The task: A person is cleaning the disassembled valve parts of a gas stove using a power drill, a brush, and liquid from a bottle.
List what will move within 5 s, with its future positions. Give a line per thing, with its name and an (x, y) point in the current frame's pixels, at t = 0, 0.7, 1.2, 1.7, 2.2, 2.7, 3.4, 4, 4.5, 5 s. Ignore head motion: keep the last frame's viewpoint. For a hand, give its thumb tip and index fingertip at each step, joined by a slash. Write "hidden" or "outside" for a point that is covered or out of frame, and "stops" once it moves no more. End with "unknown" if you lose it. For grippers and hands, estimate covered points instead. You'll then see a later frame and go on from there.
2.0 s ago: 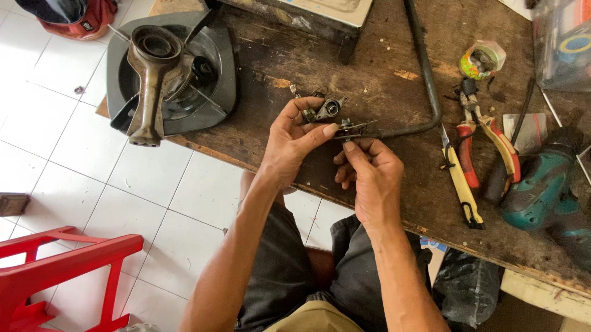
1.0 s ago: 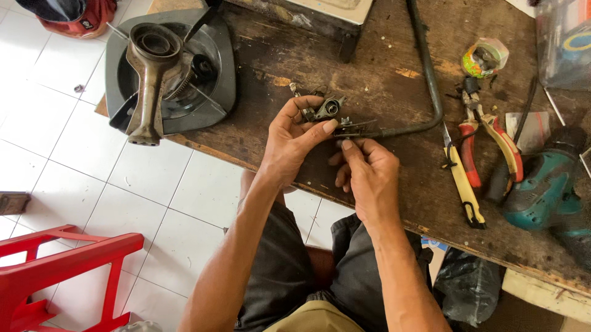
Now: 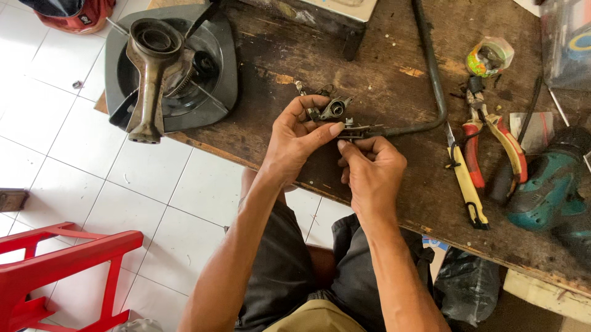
metal gas valve body with igniter: (330, 110) (328, 109) (329, 109) (328, 108) (329, 109) (329, 108) (341, 112) stops
left hand: (339, 131)/(327, 106) (338, 129)/(325, 104) (338, 131)/(327, 106) (335, 126)/(325, 102) (336, 127)/(327, 103) (333, 122)/(328, 103) (337, 124)/(338, 109) (342, 136)/(336, 105) stops
right hand: (343, 146)/(347, 150) (345, 146)/(343, 153) (349, 147)/(344, 153) (348, 143)/(344, 149) (354, 142)/(343, 150) (370, 142)/(373, 135) (370, 137)/(375, 133) (370, 135)/(365, 138) stops

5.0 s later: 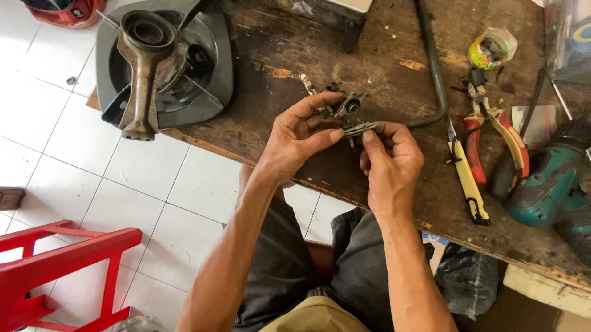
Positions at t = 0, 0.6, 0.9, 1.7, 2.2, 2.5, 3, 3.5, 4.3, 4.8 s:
metal gas valve body with igniter: (343, 105) (341, 101) (340, 98) (328, 97) (329, 97) (329, 98) (329, 100) (329, 101) (328, 106) (328, 108)
metal valve bracket plate with stem: (358, 130) (355, 122) (354, 120) (443, 82) (532, 37) (531, 32) (460, 9) (462, 16) stops
left hand: (342, 138)/(337, 99) (331, 123)/(338, 105) (341, 133)/(338, 103) (329, 115)/(332, 97) (329, 114)/(332, 96) (329, 115)/(331, 99) (331, 116)/(332, 99) (331, 116)/(334, 101) (332, 124)/(329, 102) (333, 122)/(333, 106)
right hand: (367, 134)/(367, 134) (371, 135)/(373, 137) (370, 133)/(374, 136) (460, 99)/(468, 99) (545, 38)/(554, 41) (544, 43)/(558, 42) (472, 31)/(482, 31) (483, 37)/(486, 26) (381, 104)/(383, 98) (349, 118)/(348, 115)

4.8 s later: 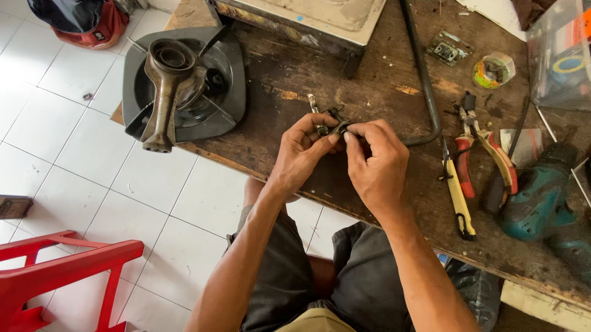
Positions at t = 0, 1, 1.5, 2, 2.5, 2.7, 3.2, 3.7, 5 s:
thin metal valve pin: hidden hidden hidden hidden hidden hidden (354, 136) (361, 134) (384, 125)
right hand: (350, 135)/(349, 132) (377, 133)/(380, 130) (346, 136)/(351, 138) (351, 137)/(350, 141) (349, 140)/(347, 139) (351, 140)/(347, 140) (352, 143)/(350, 142) (366, 146)/(365, 145) (432, 112)/(435, 102)

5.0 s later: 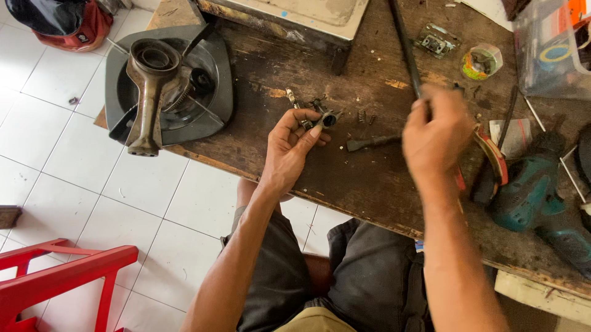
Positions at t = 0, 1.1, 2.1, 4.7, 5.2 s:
small yellow-green grease cup: (481, 62) (412, 123) (401, 132) (368, 167) (368, 167)
right hand: (422, 105)/(424, 95) (402, 141)/(435, 111) (385, 152)/(424, 120) unknown

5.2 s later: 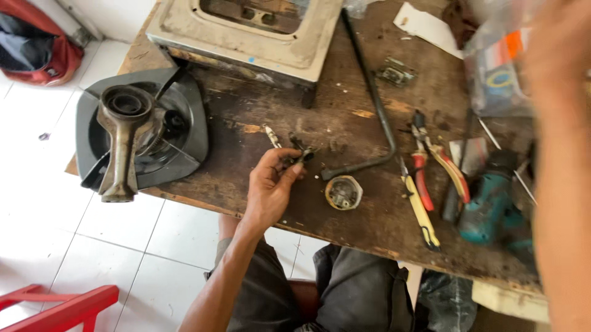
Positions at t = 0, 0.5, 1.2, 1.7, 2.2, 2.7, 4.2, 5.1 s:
small yellow-green grease cup: (343, 193) (343, 193) (368, 183) (485, 66) (484, 68) (483, 70) (366, 114) (323, 148)
left hand: (298, 169)/(298, 157) (300, 171)/(300, 157) (302, 172)/(301, 160) (303, 172)/(303, 161) (302, 171)/(302, 161) (301, 170)/(302, 160) (294, 165)/(294, 154) (285, 165)/(291, 154)
right hand: outside/(533, 20) (433, 103)/(445, 95) (353, 205)/(376, 173) (472, 91)/(500, 46) (464, 76)/(458, 63) (453, 99)/(497, 56) (376, 119)/(380, 107) (320, 169)/(319, 151)

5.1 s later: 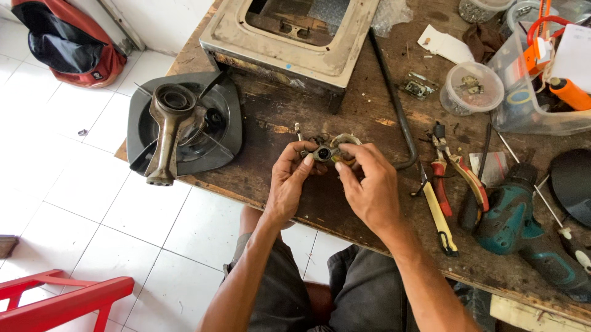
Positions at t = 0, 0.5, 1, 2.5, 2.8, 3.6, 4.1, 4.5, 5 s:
metal gas valve body with igniter: (319, 152) (322, 154) (326, 152) (337, 146) (341, 148) (356, 152) (359, 153) (356, 157) (354, 152)
left hand: (309, 160)/(315, 152) (306, 159)/(313, 142) (307, 163)/(300, 147) (330, 166)/(309, 139) (336, 171)/(309, 138) (345, 171)/(332, 142) (338, 169)/(340, 155) (348, 184)/(340, 155) (338, 178)/(333, 151)
right hand: (342, 165)/(342, 149) (337, 162)/(334, 154) (341, 162)/(341, 154) (329, 168)/(332, 157) (329, 168)/(332, 154) (360, 167)/(359, 155) (358, 162)/(361, 162) (363, 157)/(360, 158) (353, 163)/(354, 160)

